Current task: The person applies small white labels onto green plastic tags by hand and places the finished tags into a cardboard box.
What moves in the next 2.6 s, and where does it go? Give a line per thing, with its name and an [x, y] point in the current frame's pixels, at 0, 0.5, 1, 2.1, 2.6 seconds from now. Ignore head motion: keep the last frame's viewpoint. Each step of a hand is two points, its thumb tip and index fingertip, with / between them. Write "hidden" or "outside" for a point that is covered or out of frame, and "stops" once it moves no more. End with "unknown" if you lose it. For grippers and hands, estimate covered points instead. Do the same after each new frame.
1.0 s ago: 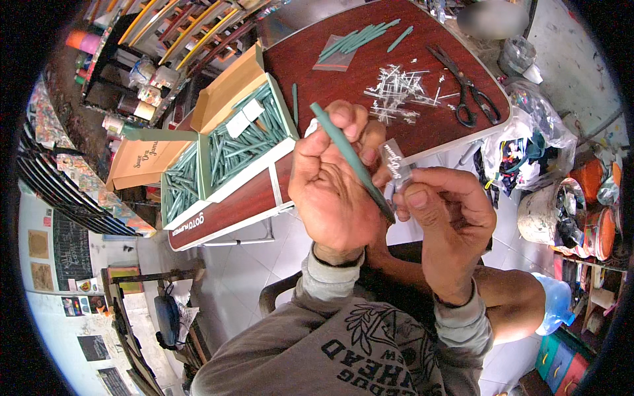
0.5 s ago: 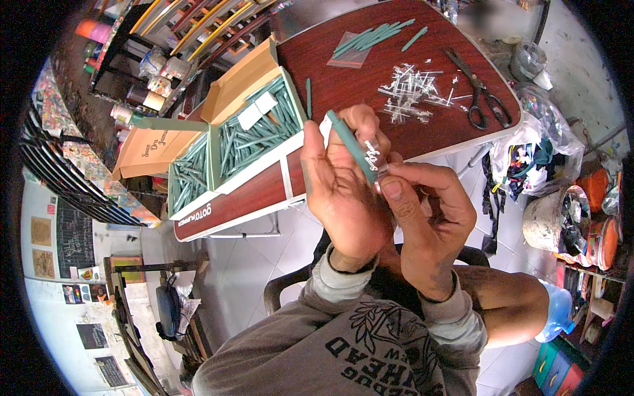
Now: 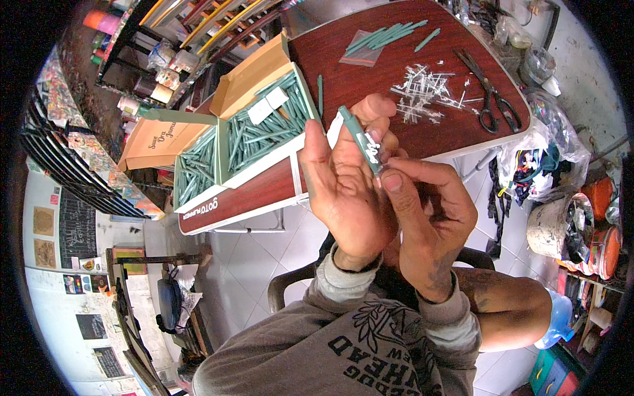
clear label with white lettering: [371, 150] [367, 154] [364, 155] [362, 158] [366, 163]
left hand: [294, 136]/[379, 101] [293, 136]/[380, 106] [298, 138]/[379, 109] [336, 144]/[372, 116] [281, 147]/[365, 96]

